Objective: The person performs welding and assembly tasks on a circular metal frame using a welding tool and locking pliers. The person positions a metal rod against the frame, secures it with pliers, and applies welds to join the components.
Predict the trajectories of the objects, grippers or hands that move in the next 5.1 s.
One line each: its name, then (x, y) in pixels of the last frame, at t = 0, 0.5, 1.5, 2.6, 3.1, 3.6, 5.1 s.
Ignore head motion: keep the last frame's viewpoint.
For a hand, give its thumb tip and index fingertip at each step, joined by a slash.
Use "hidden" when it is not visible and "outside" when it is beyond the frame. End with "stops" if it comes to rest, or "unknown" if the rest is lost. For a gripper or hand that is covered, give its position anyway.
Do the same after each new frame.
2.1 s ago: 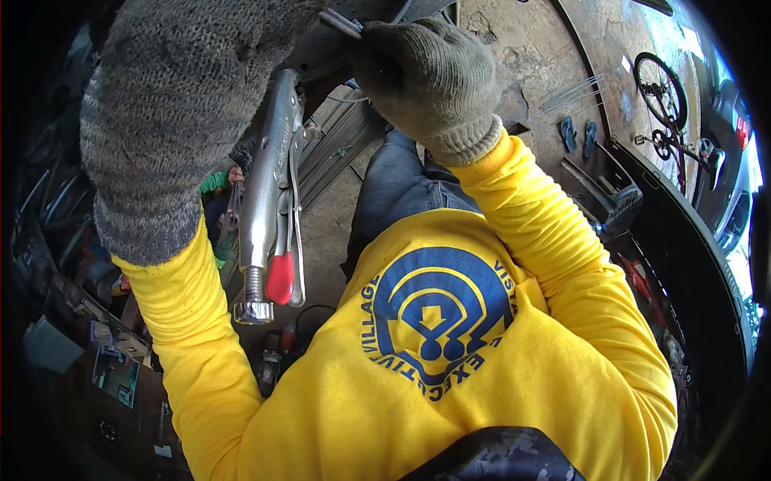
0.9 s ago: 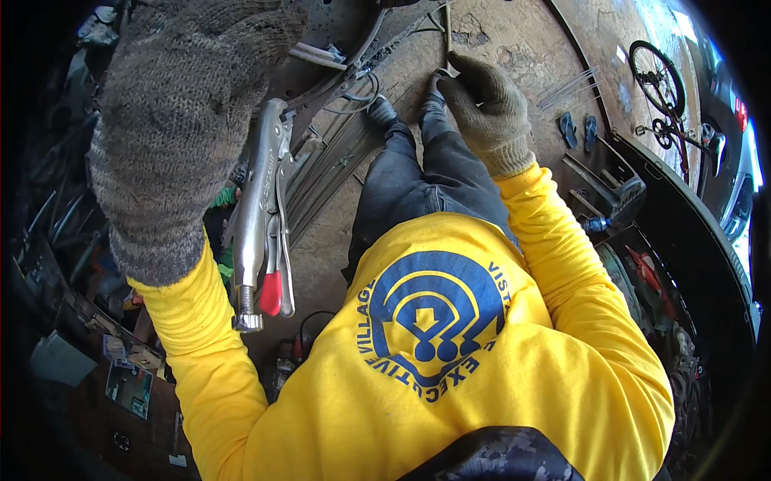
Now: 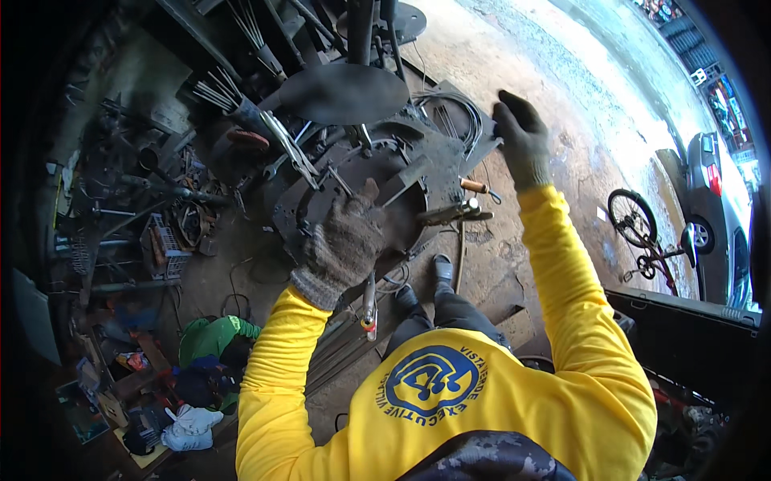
welding electrode holder: hidden outside (589, 253) (472, 270) (463, 270) (460, 272) hidden
left hand: (379, 240)/(388, 229) (380, 239)/(389, 227) (363, 239)/(385, 223) (387, 225)/(400, 215) (381, 226)/(386, 227) (382, 223)/(396, 206) (396, 228)/(410, 214)
right hand: (497, 105)/(498, 94) outside/(386, 2) (579, 267)/(566, 258) (473, 302)/(477, 284) (468, 301)/(473, 280) (467, 302)/(473, 279) (471, 295)/(481, 268)

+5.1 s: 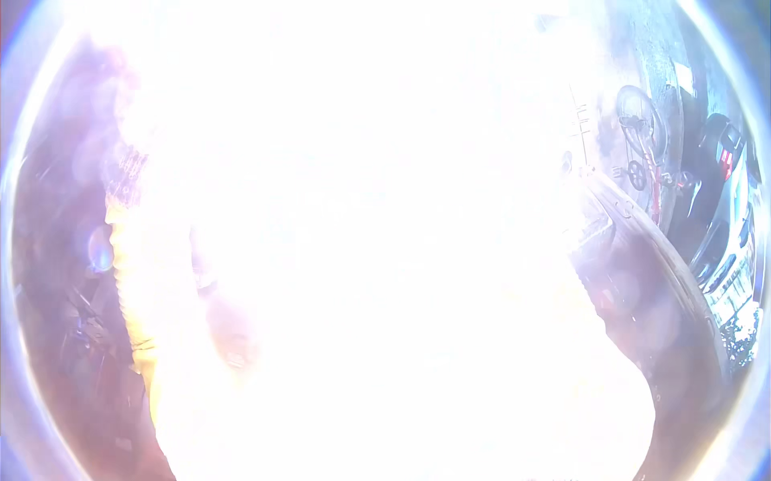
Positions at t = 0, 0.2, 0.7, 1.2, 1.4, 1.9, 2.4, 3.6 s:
welding electrode holder: hidden (463, 111) (495, 131) (495, 125) (498, 125) (508, 125) (487, 125) (467, 102)
left hand: (309, 16)/outside outside (242, 45)/(291, 13) (245, 38)/(296, 11) (254, 29)/(301, 2) (287, 21)/(312, 7) (277, 11)/(304, 1) (270, 21)/(298, 0)
right hand: (451, 144)/(473, 105) (454, 163)/(477, 111) (476, 175)/(493, 133) (476, 168)/(493, 130) (478, 163)/(493, 134) (486, 161)/(493, 144) (468, 166)/(481, 140) (456, 151)/(466, 121)

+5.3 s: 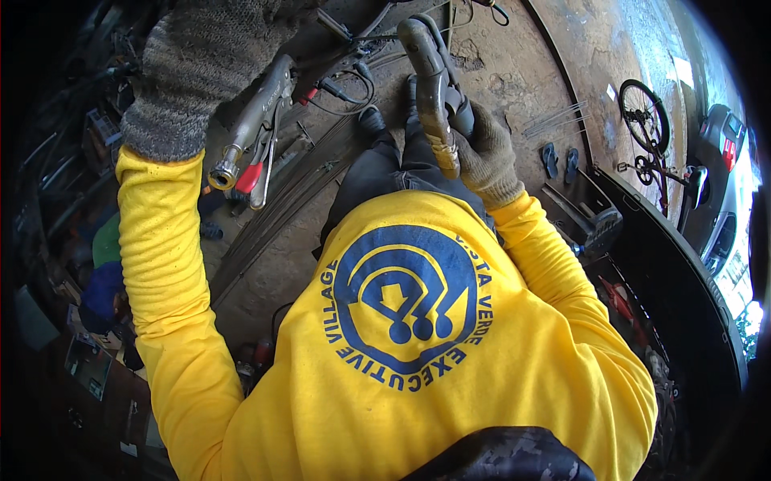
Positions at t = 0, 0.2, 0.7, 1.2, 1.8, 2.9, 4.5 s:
welding electrode holder: (434, 89) (433, 89) (433, 90) (430, 88) (438, 90) (433, 88) (480, 97)
right hand: (437, 134)/(451, 97) (436, 135)/(451, 98) (437, 133)/(451, 98) (441, 130)/(441, 103) (444, 135)/(458, 98) (438, 133)/(453, 97) (474, 136)/(485, 105)

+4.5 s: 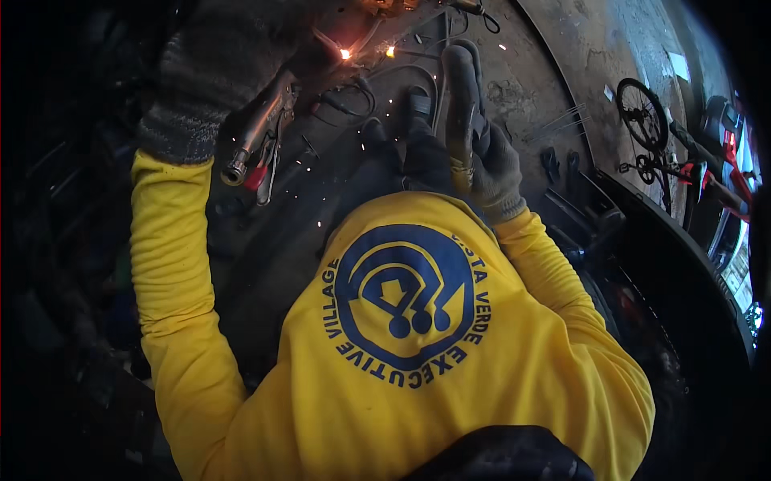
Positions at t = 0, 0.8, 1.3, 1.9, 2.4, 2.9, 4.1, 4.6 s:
welding electrode holder: (463, 111) (501, 108) (522, 107) (534, 100) (608, 73) hidden hidden hidden
left hand: (302, 11)/(306, 10) (287, 31)/(312, 9) (276, 33)/(307, 11) (283, 29)/(312, 8) outside/(272, 6) (299, 16)/(270, 33) (320, 221)/(324, 218) (370, 220)/(374, 220)
right hand: (458, 149)/(469, 117) (483, 141)/(490, 126) (499, 138)/(508, 121) (511, 132)/(518, 117) (586, 104)/(580, 86) unknown

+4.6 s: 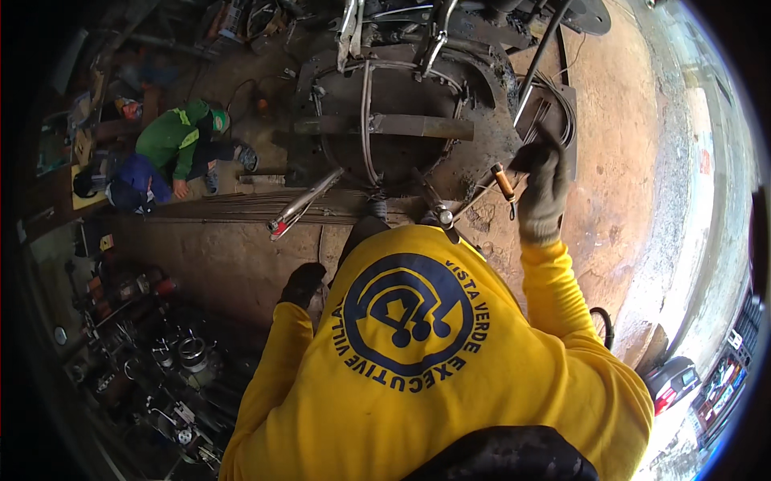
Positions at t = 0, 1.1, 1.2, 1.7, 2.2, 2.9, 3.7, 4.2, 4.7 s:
dark steel locking pliers: (431, 198) (431, 198) (431, 198) (430, 199) (434, 205) (440, 212) (424, 228) (404, 260) (419, 270)
left hand: (324, 268)/(327, 270) (330, 262)/(332, 264) (331, 260)/(334, 261) (367, 251)/(374, 226) (474, 217)/(475, 199) (447, 180)/(466, 136) (418, 228)/(430, 185) (406, 262)/(425, 229) (406, 254)/(427, 225)
right hand: (548, 153)/(538, 124) (474, 200)/(454, 196) (476, 194)/(456, 194) (465, 207)/(455, 206) (461, 223)/(456, 195) (461, 259)/(461, 233) (467, 244)/(469, 219) (427, 313)/(492, 202) (446, 317)/(452, 225)

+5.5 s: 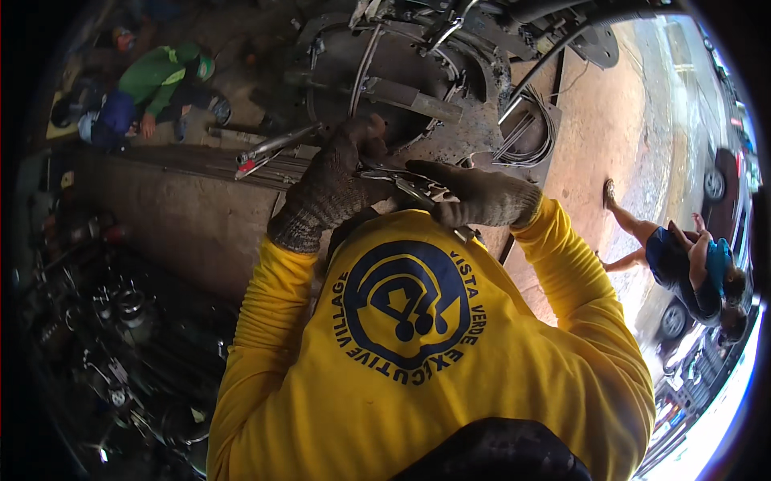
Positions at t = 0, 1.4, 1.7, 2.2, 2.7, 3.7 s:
dark steel locking pliers: (416, 189) (426, 165) (403, 159) (406, 160) (413, 164) (424, 165)
left hand: (390, 189)/(384, 127) (422, 180)/(429, 160) (405, 154)/(416, 141) (397, 147)/(412, 132) (408, 127)/(422, 116) (404, 124)/(428, 117)
right hand: (432, 225)/(411, 169) (426, 165)/(422, 150) (409, 162)/(401, 137) (409, 157)/(412, 131) (397, 171)/(384, 122) (423, 161)/(422, 119)

